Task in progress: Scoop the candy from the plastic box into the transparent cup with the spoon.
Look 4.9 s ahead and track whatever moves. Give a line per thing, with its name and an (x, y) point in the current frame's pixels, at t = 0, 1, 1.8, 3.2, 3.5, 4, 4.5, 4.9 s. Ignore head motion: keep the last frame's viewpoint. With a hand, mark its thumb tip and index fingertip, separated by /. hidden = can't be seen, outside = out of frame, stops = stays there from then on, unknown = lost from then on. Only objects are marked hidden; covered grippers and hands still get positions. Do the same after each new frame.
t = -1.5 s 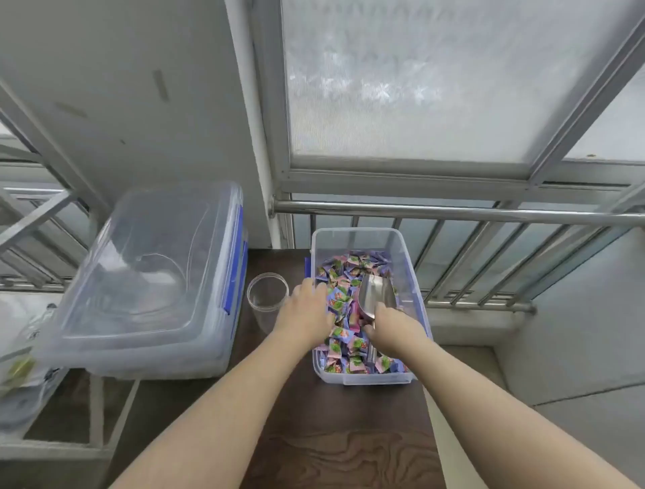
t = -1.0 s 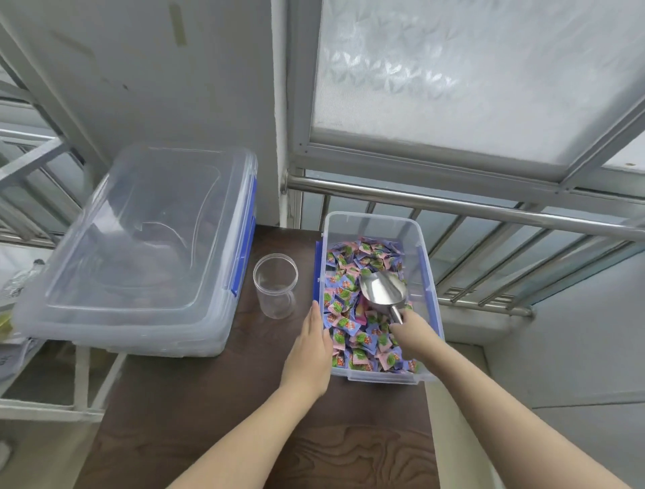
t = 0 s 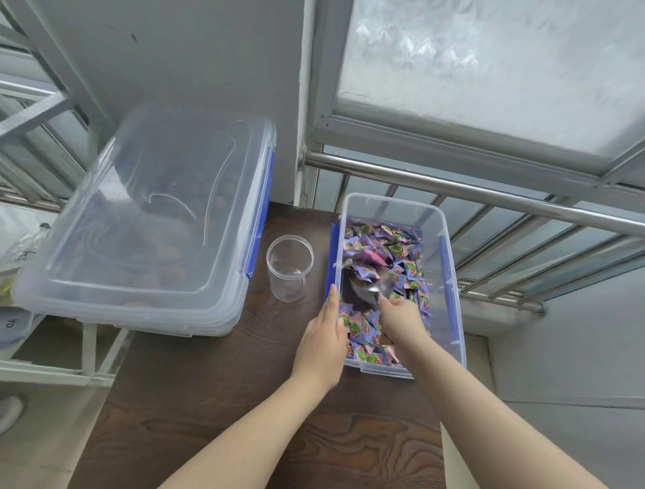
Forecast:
metal scoop: (371, 283) (387, 275) (346, 271) (377, 273) (368, 254) (362, 253) (373, 261) (395, 273)
scoopful of wrapped candies: (367, 264) (375, 257) (332, 272) (308, 273) stops
scoopful of wrapped candies: hidden hidden hidden hidden (363, 241) (361, 243) (369, 255) (386, 267)
left hand: (341, 318)/(332, 282) (317, 270)/(272, 236) (330, 286)/(306, 242) (340, 305)/(330, 280) (338, 305)/(330, 280) (338, 303)/(329, 279) (316, 310)/(315, 302) (325, 286)/(285, 243)
right hand: (380, 298)/(383, 312) (404, 306)/(391, 311) (373, 269)/(390, 290) (387, 291)/(390, 299) (373, 268)/(366, 277) (359, 272)/(353, 276) (381, 292)/(368, 298) (409, 307)/(397, 313)

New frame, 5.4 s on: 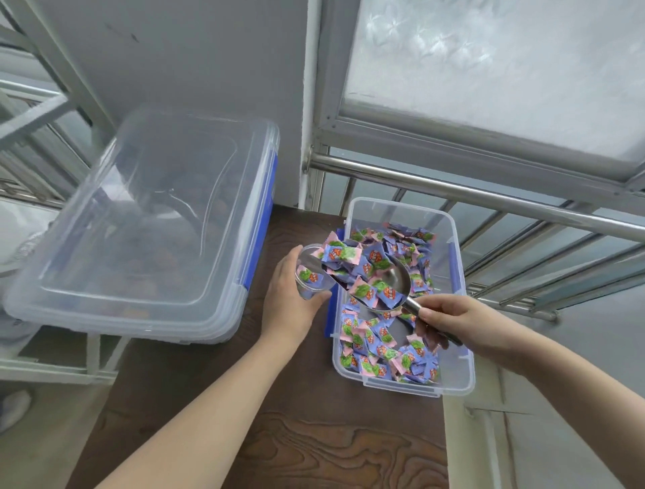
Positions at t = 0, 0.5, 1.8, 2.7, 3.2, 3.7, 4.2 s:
metal scoop: (379, 282) (348, 271) (393, 307) (388, 250) (378, 250) (385, 253) (392, 263)
scoopful of wrapped candies: (361, 270) (339, 273) (308, 274) stops
left hand: (328, 291)/(299, 245) (327, 296)/(303, 251) (344, 322)/(327, 298) (344, 317)/(338, 291) (347, 317)/(338, 291) (311, 321)/(303, 298) (331, 285)/(299, 241)
right hand: (418, 312)/(411, 327) (375, 269)/(412, 290) (408, 327)/(411, 349) (394, 279)/(390, 283) (400, 267)/(392, 276) (396, 280)/(384, 282) (419, 297)/(404, 296)

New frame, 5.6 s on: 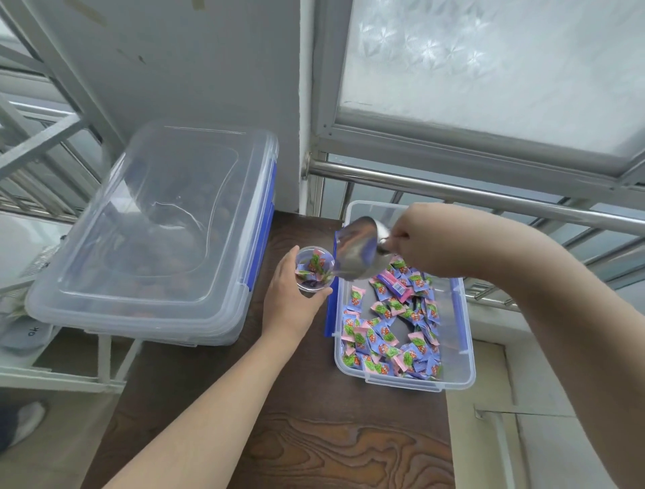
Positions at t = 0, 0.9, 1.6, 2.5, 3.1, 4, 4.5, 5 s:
metal scoop: (361, 248) (428, 330) (390, 321) (369, 264) (366, 255) (369, 284) (337, 263) (318, 254)
scoopful of wrapped candies: hidden hidden (359, 319) (357, 249) (360, 243) (344, 273) (326, 271) (313, 272)
left hand: (330, 288)/(295, 246) (339, 319)/(337, 303) (335, 324)/(338, 307) (336, 324)/(340, 309) (338, 319)/(340, 306) (329, 292)/(298, 247) (332, 295)/(299, 247) (327, 290)/(295, 250)
right hand: (386, 237)/(410, 254) (452, 324)/(463, 335) (413, 326)/(414, 338) (374, 282)/(365, 292) (366, 281)/(364, 278) (403, 315)/(387, 309) (358, 255)/(379, 267) (337, 245)/(357, 256)

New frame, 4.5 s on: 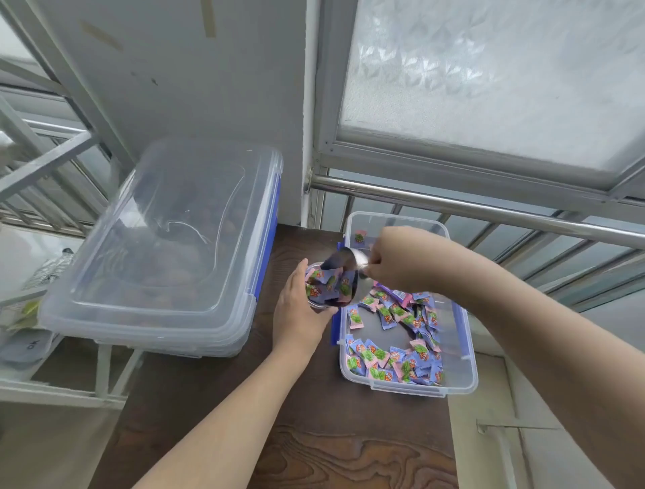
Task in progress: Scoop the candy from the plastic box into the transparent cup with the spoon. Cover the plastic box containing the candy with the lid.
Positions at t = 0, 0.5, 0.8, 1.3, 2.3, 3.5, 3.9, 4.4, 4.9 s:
metal scoop: (342, 274) (326, 265) (344, 251) (353, 269) (387, 267) (369, 278) stops
clear plastic box lid: (173, 234) (173, 234) (173, 234) (173, 234) (173, 234) (173, 234) (173, 234) (192, 235) (227, 231)
scoopful of wrapped candies: (329, 282) (315, 283) stops
left hand: (335, 306)/(303, 258) (330, 301)/(299, 262) (331, 299)/(296, 260) (330, 303)/(294, 261) (330, 303)/(297, 262) (333, 307)/(296, 259) (323, 282)/(312, 241) (142, 224)/(113, 225) (165, 207)/(138, 194)
right hand: (361, 266)/(382, 278) (342, 257)/(361, 267) (366, 243)/(369, 256) (383, 265)/(379, 266) (415, 294)/(404, 303) (389, 304)/(387, 315) (364, 280)/(363, 277) (215, 244)/(253, 227) (266, 233)/(288, 236)

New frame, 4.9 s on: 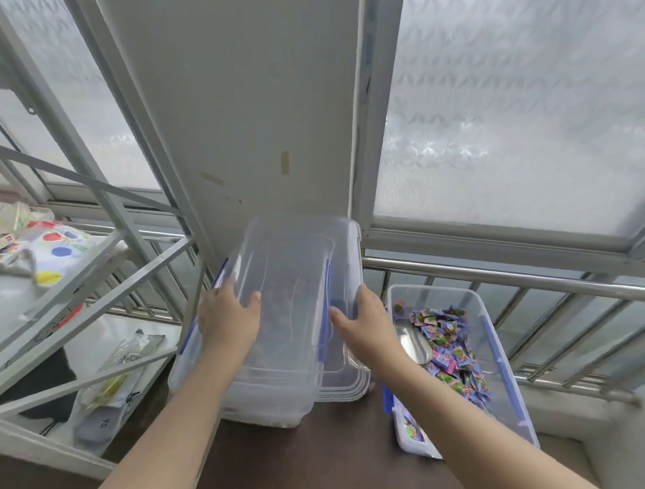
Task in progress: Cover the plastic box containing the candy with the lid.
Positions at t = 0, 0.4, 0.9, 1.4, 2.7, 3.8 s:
clear plastic box lid: (297, 308) (437, 338) (459, 369) (451, 366) stops
left hand: (256, 292)/(234, 283) (388, 332)/(366, 302) (416, 376)/(406, 348) (410, 368)/(397, 343) (412, 376)/(387, 352) (415, 376)/(386, 353)
right hand: (333, 308)/(348, 309) (485, 340)/(493, 327) (518, 375)/(520, 358) (502, 368)/(507, 352) (497, 368)/(519, 362) (499, 369)/(512, 370)

